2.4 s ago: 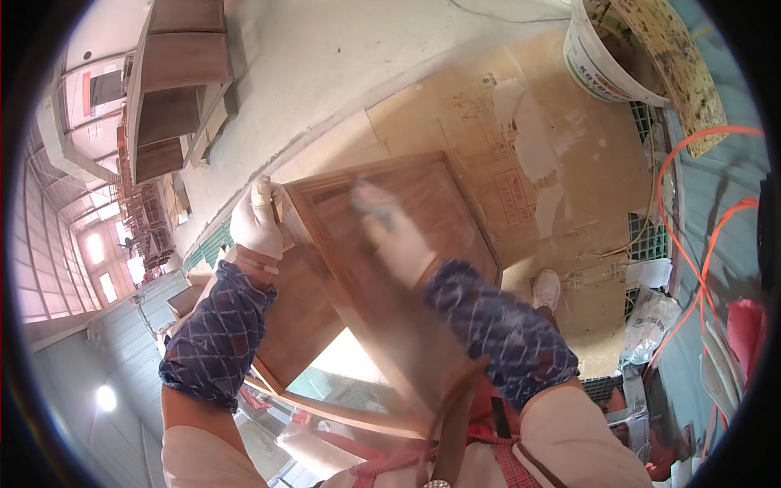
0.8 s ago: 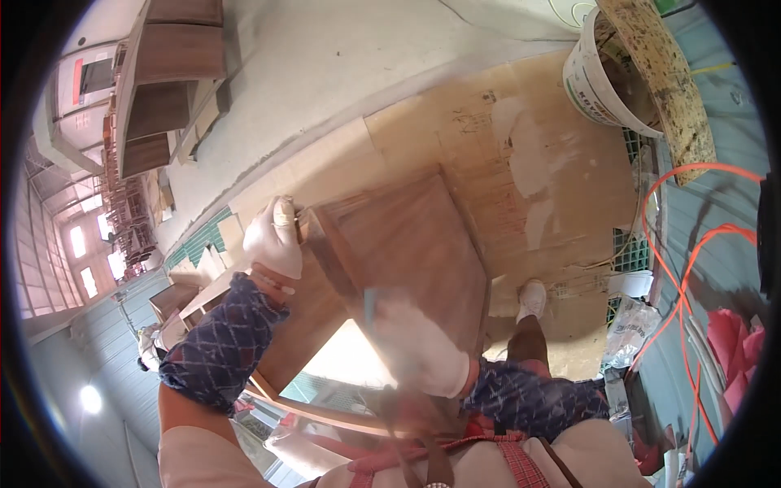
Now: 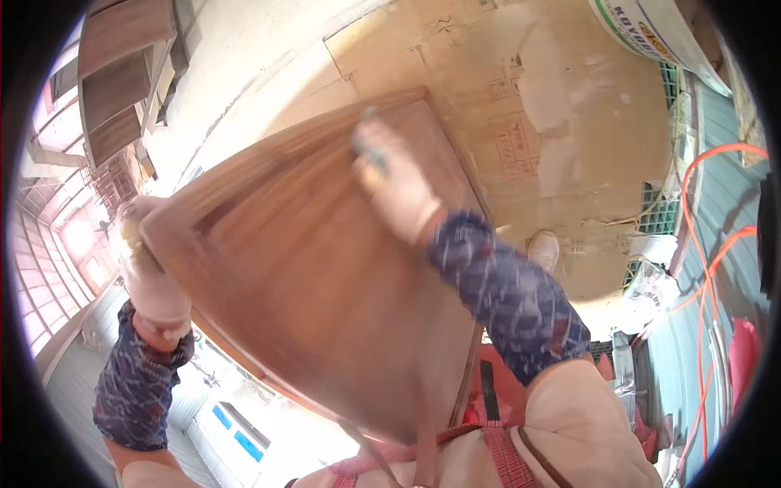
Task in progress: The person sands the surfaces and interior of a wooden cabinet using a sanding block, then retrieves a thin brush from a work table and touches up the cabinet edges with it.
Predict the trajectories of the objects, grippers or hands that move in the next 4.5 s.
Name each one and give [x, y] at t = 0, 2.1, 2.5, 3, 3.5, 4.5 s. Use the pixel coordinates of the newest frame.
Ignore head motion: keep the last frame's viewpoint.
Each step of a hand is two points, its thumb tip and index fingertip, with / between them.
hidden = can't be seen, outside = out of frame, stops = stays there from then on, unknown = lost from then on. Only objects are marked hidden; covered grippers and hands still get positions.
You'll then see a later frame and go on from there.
blue-grey sanding block: [369, 144] [491, 260] [491, 324] [476, 459] [277, 296] [375, 312]
left hand: [145, 219]/[174, 214] [162, 183]/[170, 155] [166, 166]/[181, 142] outside/[363, 434] [308, 332]/[266, 274] [382, 338]/[376, 310]
right hand: [357, 167]/[362, 134] [485, 263]/[486, 247] [458, 410]/[445, 394] [474, 478]/[472, 458] [145, 208]/[147, 107] [154, 208]/[189, 121]

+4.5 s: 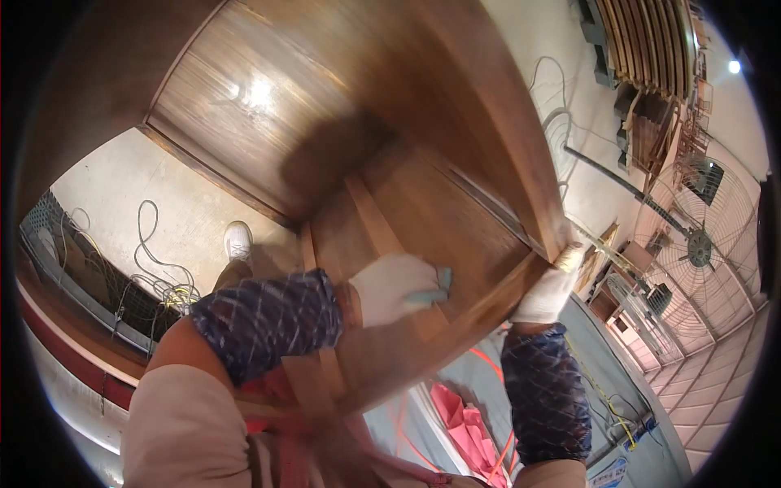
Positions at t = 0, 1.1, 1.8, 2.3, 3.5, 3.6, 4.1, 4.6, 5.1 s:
blue-grey sanding block: [433, 288] [485, 260] [344, 362] hidden [286, 364] [284, 359] [276, 349] [279, 360] [286, 364]
left hand: [425, 305]/[438, 287] [476, 277]/[489, 242] [345, 377]/[360, 353] [268, 383]/[269, 363] [282, 386]/[289, 362] [284, 388]/[284, 361] [278, 378]/[281, 339] [272, 386]/[277, 361] [277, 391]/[280, 365]
right hand: [567, 241]/[561, 225] [537, 248]/[543, 226] [548, 217]/[528, 221] [548, 215]/[524, 223] [545, 212]/[524, 216] [548, 211]/[524, 214] [540, 202]/[517, 207] [553, 205]/[525, 212] [550, 208]/[523, 217]

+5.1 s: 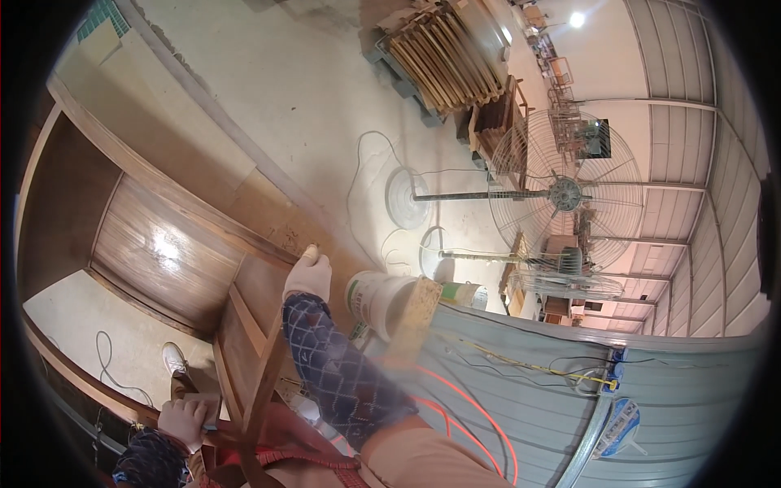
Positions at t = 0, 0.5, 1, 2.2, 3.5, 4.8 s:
blue-grey sanding block: [205, 409] [206, 410] [207, 413] [206, 411] [253, 311] hidden
left hand: [205, 431]/[201, 409] [206, 433]/[201, 407] [208, 432]/[204, 410] [208, 433]/[205, 409] [254, 330]/[255, 311] [256, 265]/[258, 257]
right hand: [316, 247]/[314, 262] [313, 248]/[315, 261] [314, 249]/[314, 263] [315, 248]/[316, 260] [329, 243]/[327, 249] [334, 257]/[317, 262]

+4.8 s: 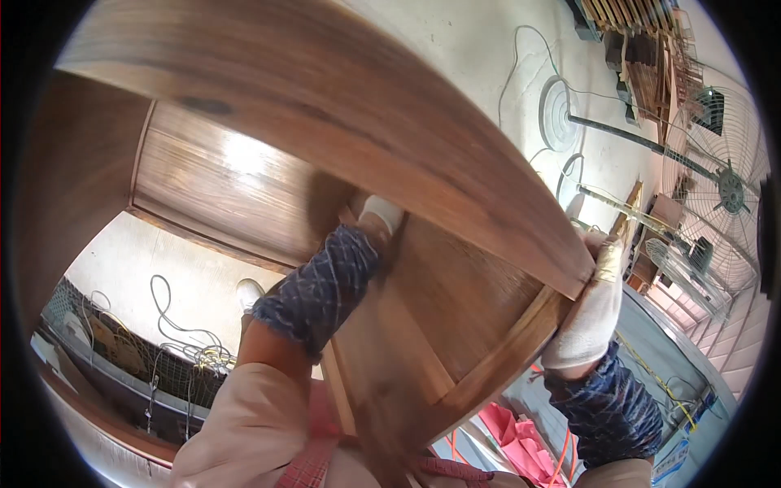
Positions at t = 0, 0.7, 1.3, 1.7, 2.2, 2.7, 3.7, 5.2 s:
blue-grey sanding block: hidden [325, 302] [318, 269] [352, 255] [379, 408] [68, 347] outside [124, 59]
left hand: [400, 187]/[403, 173] [332, 311]/[337, 305] [312, 273]/[316, 269] [360, 265]/[354, 249] [366, 437]/[365, 405] [71, 359]/[70, 344] outside unknown
right hand: [611, 245]/[576, 242] [621, 219]/[577, 201] [632, 263]/[613, 212] [621, 226]/[583, 199] [597, 191]/[570, 184] [575, 194]/[575, 187] [311, 481]/[332, 411] [109, 61]/[128, 47]

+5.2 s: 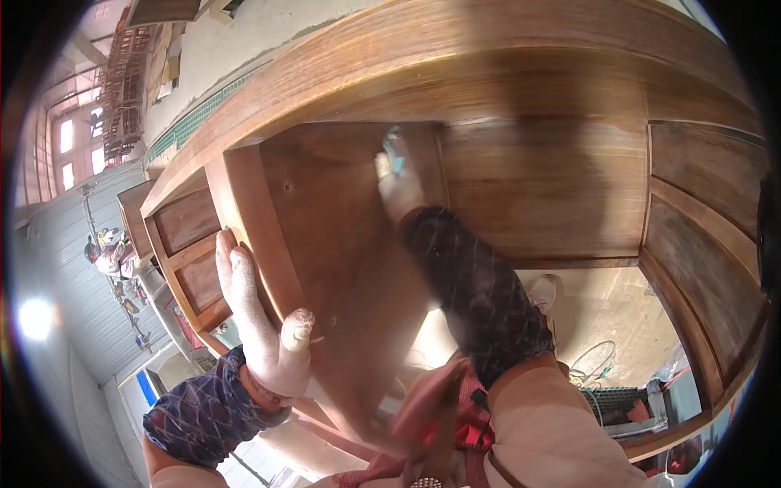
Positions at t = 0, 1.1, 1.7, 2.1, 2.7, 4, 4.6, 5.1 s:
blue-grey sanding block: [394, 150] [390, 304] [396, 418] [401, 434] [280, 419] [195, 224] [210, 218] [187, 233]
left hand: [306, 320]/[237, 251] [274, 294]/[219, 231] [309, 295]/[270, 243] [330, 278]/[286, 219] [199, 329]/[184, 322] [176, 284]/[176, 278] stops
right hand: [378, 158]/[387, 140] [403, 317]/[384, 289] [407, 442]/[383, 416] [416, 447]/[389, 430] [288, 428]/[270, 405] [184, 232]/[191, 220] [210, 216]/[205, 206] [192, 238]/[192, 221]

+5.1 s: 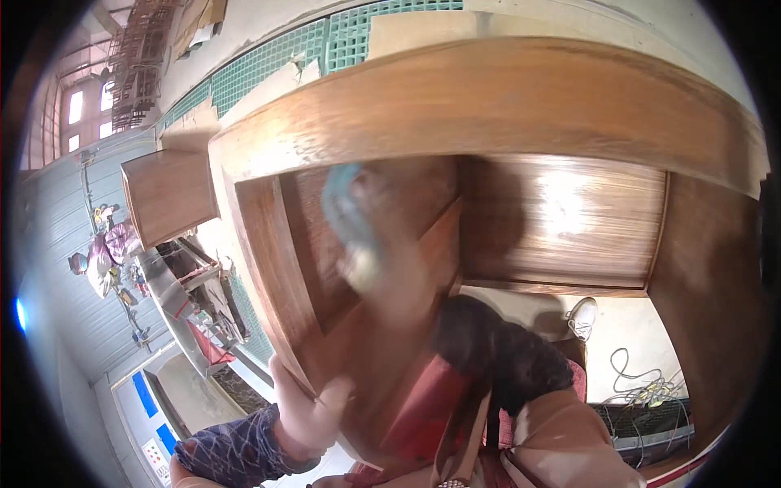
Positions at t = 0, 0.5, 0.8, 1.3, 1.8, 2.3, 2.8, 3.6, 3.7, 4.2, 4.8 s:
blue-grey sanding block: [347, 217] [340, 296] [338, 343] [397, 305] [384, 384] [445, 308] [401, 384] [344, 217] [239, 271] [328, 461] [342, 364]
left hand: [347, 386]/[304, 337] [345, 386]/[299, 329] [338, 388]/[308, 332] [317, 379]/[302, 325] [339, 370]/[322, 327] [329, 375]/[289, 323] [322, 351]/[324, 319] [321, 344]/[329, 326] [316, 346]/[326, 324] [241, 462]/[272, 406] [335, 389]/[347, 339]
right hand: [364, 234]/[371, 188] [459, 215]/[468, 189] [359, 354]/[356, 304] [398, 332]/[393, 302] [381, 413]/[370, 375] [449, 320]/[441, 310] [399, 393]/[398, 374] [325, 243]/[340, 216] [242, 299]/[232, 218] [322, 462]/[325, 441] outside

